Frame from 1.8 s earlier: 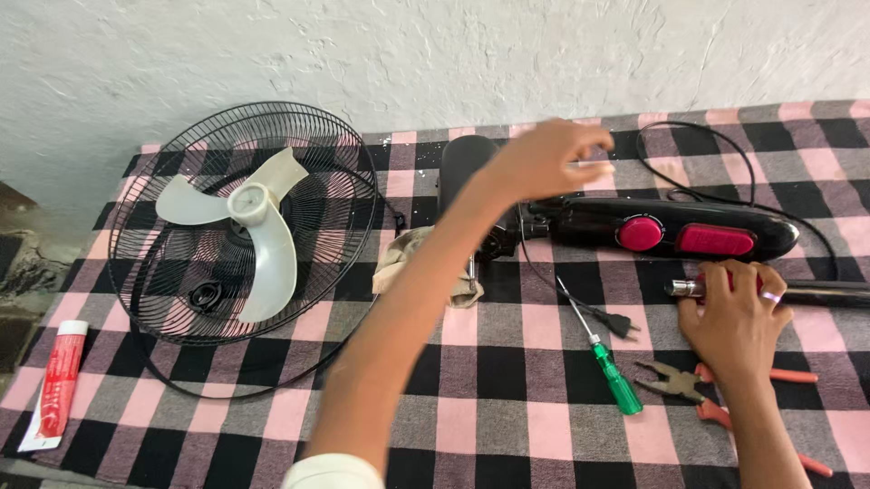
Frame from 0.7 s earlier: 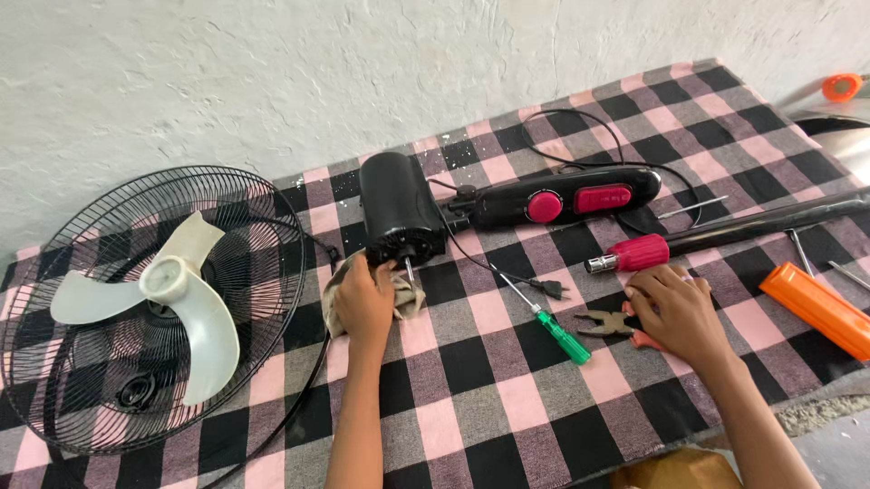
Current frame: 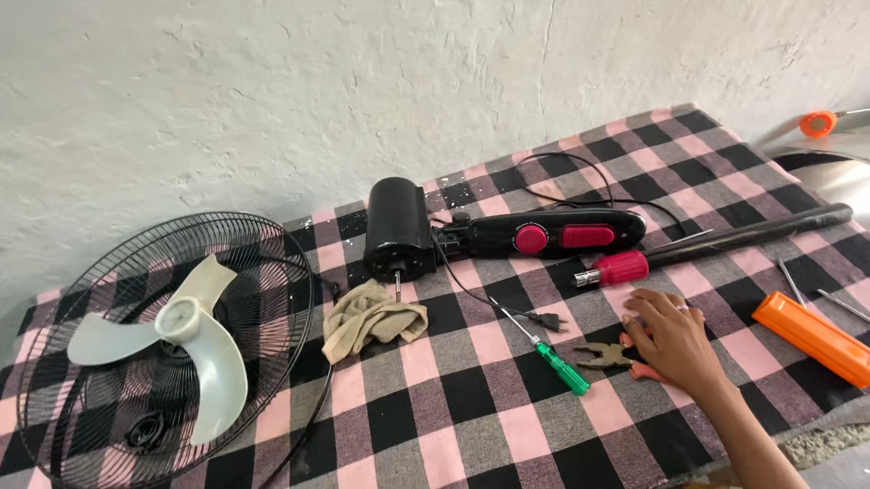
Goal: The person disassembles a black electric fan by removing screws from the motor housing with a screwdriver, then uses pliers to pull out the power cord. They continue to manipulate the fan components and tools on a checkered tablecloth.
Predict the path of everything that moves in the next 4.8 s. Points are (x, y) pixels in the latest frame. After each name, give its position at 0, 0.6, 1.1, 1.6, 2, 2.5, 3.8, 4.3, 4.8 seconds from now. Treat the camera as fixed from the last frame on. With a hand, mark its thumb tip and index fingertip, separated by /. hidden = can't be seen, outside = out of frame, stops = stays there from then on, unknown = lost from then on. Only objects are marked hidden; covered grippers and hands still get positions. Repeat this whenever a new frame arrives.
green-handled screwdriver: (555, 361) (555, 361) (555, 361) (555, 361) (555, 361) (555, 361) (564, 339) (579, 310) (574, 318)
pliers with salmon-red handles: (625, 360) (625, 360) (625, 360) (625, 360) (631, 350) (627, 350) (611, 307) stops
black power cord with plug: (530, 316) (530, 316) (530, 316) (530, 316) (523, 299) (502, 316) (477, 343) (464, 345) (464, 345)
metal screwdriver bit: (514, 321) (514, 321) (514, 321) (514, 321) (514, 321) (514, 321) (511, 313) (521, 304) (515, 306)
left hand: (344, 260)/(337, 260) (361, 278)/(354, 273) (373, 289)/(367, 280) (482, 305)/(487, 293) (463, 303)/(459, 286) (448, 300)/(444, 299) (472, 307)/(468, 298) (421, 193)/(373, 159) (422, 232)/(360, 204)
right hand: (629, 326)/(629, 306) (650, 331)/(650, 309) (617, 325)/(618, 305) (629, 330)/(624, 313) (648, 337)/(650, 310) (620, 309)/(650, 264) (570, 361)/(563, 333) (588, 331)/(590, 312) (580, 334)/(585, 314)

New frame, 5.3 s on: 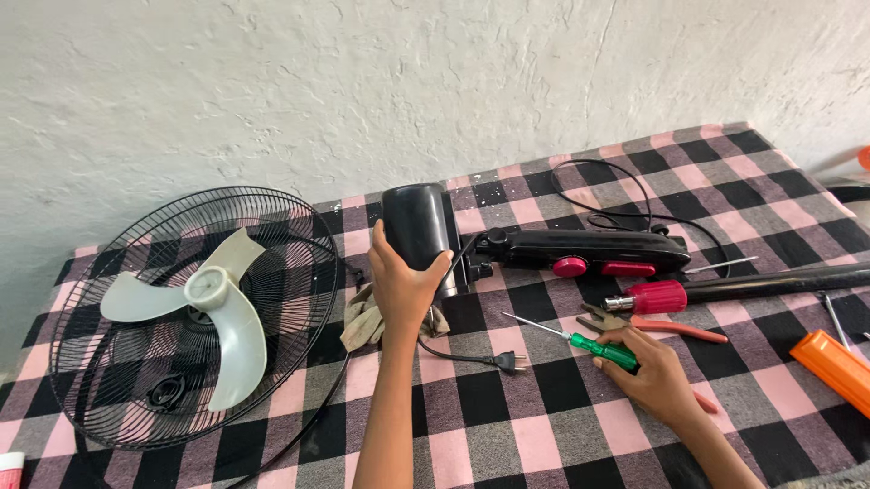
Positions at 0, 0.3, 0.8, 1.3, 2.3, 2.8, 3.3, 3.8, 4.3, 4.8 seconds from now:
black fan motor with control column: (514, 247) (512, 246) (510, 246) (478, 225) (480, 225) (472, 230) (474, 236) (479, 241) (484, 241) (486, 242)
green-handled screwdriver: (593, 346) (592, 356) (605, 273) (568, 234) (569, 223) (487, 214) (498, 225) (499, 232) (513, 237) (530, 206)
metal screwdriver bit: (534, 325) (540, 330) (624, 217) (614, 217) (566, 166) (451, 218) (459, 232) (460, 239) (478, 249) (497, 191)
small black tilt knob: (496, 238) (496, 235) (494, 239) (468, 224) (470, 222) (470, 224) (474, 227) (477, 228) (480, 230) (466, 242)
left hand: (450, 255)/(379, 223) (450, 255)/(385, 231) (446, 254)/(381, 232) (424, 267)/(360, 260) (433, 262)/(365, 255) (432, 260)/(366, 251) (427, 242)/(379, 250) (428, 238)/(378, 247) (422, 246)/(394, 246) (423, 275)/(385, 248)
right hand: (596, 364)/(602, 345) (589, 370)/(597, 340) (606, 258)/(601, 259) (579, 223)/(574, 220) (549, 225)/(559, 239) (493, 220)/(490, 210) (495, 212)/(507, 221) (492, 212)/(508, 226) (501, 215)/(517, 234) (517, 210)/(531, 207)

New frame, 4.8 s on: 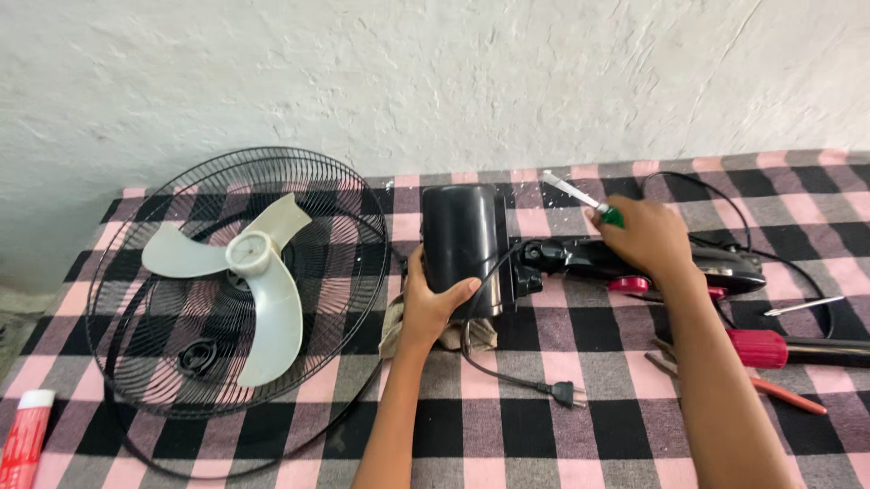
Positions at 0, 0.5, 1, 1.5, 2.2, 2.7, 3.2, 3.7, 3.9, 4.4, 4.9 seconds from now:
black fan motor with control column: (560, 257) (554, 248) (542, 256) (544, 247) (549, 243) (546, 242) (544, 240) (543, 243) (549, 248) (549, 243) (543, 242)
green-handled screwdriver: (608, 213) (606, 215) (547, 208) (542, 173) (593, 175) (569, 182) (551, 164) (546, 174) (547, 174) (549, 162) (590, 209)
metal screwdriver bit: (571, 190) (539, 201) (596, 200) (621, 190) (544, 221) (538, 221) (532, 215) (527, 220) (528, 223) (529, 219) (624, 320)
small black tilt knob: (536, 253) (538, 242) (521, 247) (527, 243) (537, 238) (542, 235) (540, 233) hidden hidden hidden (534, 234)
right hand: (592, 217)/(609, 215) (596, 227)/(606, 191) (540, 231)/(553, 221) (545, 191)/(545, 160) (576, 172)/(612, 124) (555, 185)/(576, 134) (541, 170)/(546, 130) (546, 130)/(543, 146) (541, 135)/(540, 156) (543, 126)/(546, 158) (577, 195)/(574, 212)

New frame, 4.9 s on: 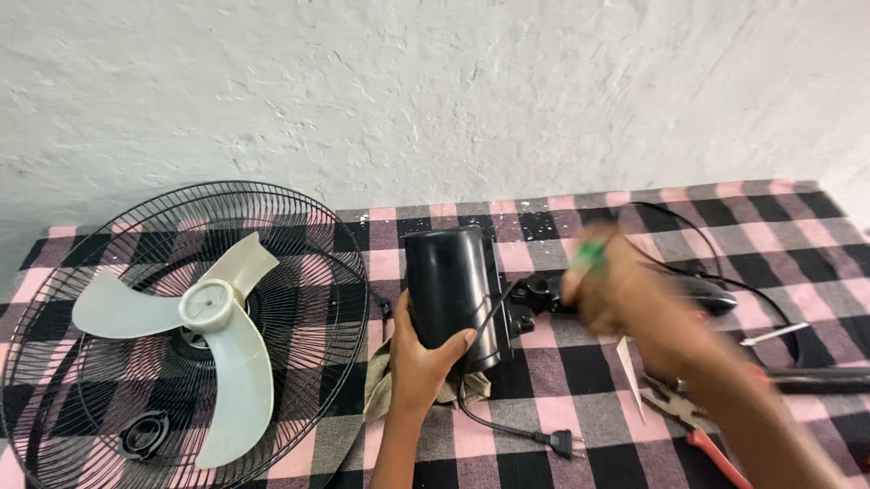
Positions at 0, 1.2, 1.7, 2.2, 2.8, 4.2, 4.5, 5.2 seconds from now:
green-handled screwdriver: (591, 261) (598, 390) stops
metal screwdriver bit: (775, 333) (775, 333) (775, 333) (775, 333) (775, 333) (775, 333) (775, 333) (749, 351)
metal screwdriver bit: (631, 378) (683, 448) stops
small black tilt knob: (537, 287) (528, 283) (532, 288) (529, 294) (540, 282) (607, 334) (692, 347) (692, 347)
left hand: (470, 333)/(420, 288) (474, 331)/(424, 284) (473, 334)/(425, 288) (473, 331)/(422, 286) (473, 332)/(421, 288) (475, 331)/(424, 285) (464, 328)/(421, 283) (427, 303)/(399, 284)
right hand: (585, 252)/(578, 265) (512, 285)/(542, 289) (545, 312)/(533, 304) (542, 318)/(499, 293) (543, 301)/(547, 275) (625, 341)/(592, 317) (739, 368)/(739, 348) (768, 356)/(751, 344)

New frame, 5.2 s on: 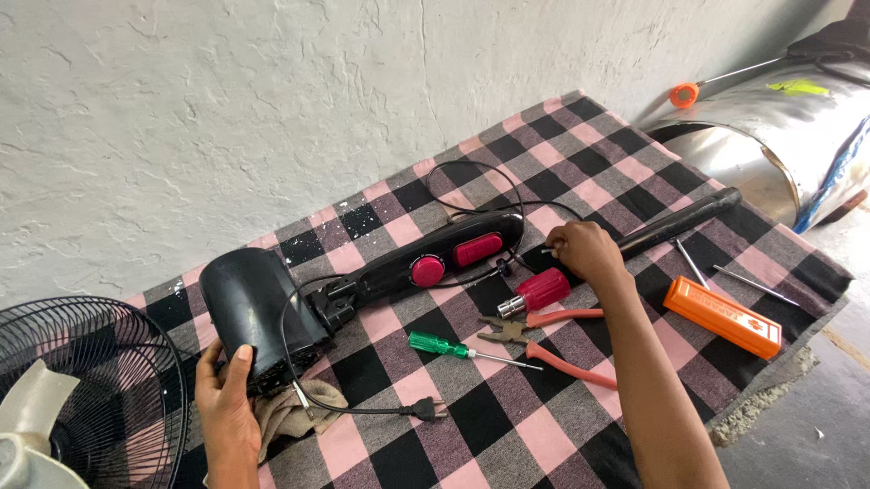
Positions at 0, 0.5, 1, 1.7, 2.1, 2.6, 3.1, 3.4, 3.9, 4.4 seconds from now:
green-handled screwdriver: (446, 346) (446, 346) (446, 346) (446, 346) (446, 346) (446, 346) (446, 346) (441, 337) (430, 314) (432, 300)
metal screwdriver bit: (551, 247) (366, 252) (328, 276) (327, 274) (342, 258) (356, 251) (520, 235) (487, 263) hidden hidden
metal screwdriver bit: (508, 360) (508, 360) (508, 360) (508, 360) (508, 360) (508, 360) (508, 360) (483, 348) (434, 257) (450, 245)
left hand: (249, 350)/(224, 343) (287, 391)/(244, 340) (277, 398)/(236, 338) (279, 401)/(240, 339) (272, 397)/(238, 337) (260, 368)/(231, 341) (237, 333)/(237, 344) (454, 351)/(449, 336) (420, 308)/(436, 314) (422, 316)/(439, 328)
right hand: (561, 246)/(549, 241) (379, 241)/(375, 237) (326, 267)/(330, 257) (320, 258)/(321, 254) (348, 228)/(344, 229) (367, 222)/(366, 224) (517, 244)/(519, 255) (484, 267)/(489, 271) (451, 279)/(418, 271) (440, 290)/(420, 304)

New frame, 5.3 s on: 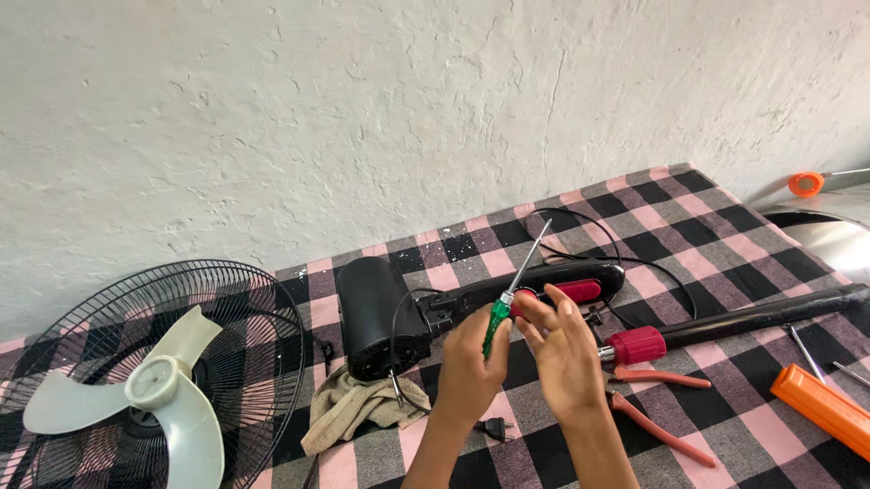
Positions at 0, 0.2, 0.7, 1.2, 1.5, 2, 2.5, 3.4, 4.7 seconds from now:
green-handled screwdriver: (498, 319) (484, 319) (482, 332) (490, 349) (500, 358) (502, 362) (508, 366) (487, 359) (490, 358)
metal screwdriver bit: hidden hidden (630, 256) (544, 327) (522, 334) (529, 341) (530, 352) (513, 303) (520, 306)
metal screwdriver bit: (530, 255) (506, 256) (569, 347) (508, 430) stops
left hand: (503, 324)/(502, 309) (492, 320)/(489, 313) (490, 335)/(486, 349) (498, 347)/(501, 354) (507, 361)/(503, 355) (512, 369)/(503, 353) (514, 372)/(509, 354) (499, 360)/(502, 354) (502, 362)/(504, 358)
right hand: (570, 305)/(546, 287) (560, 300)/(540, 288) (622, 238)/(610, 250) (546, 340)/(544, 325) (546, 340)/(526, 328) (559, 346)/(539, 335) (552, 350)/(532, 345) (482, 336)/(497, 314) (498, 341)/(503, 310)

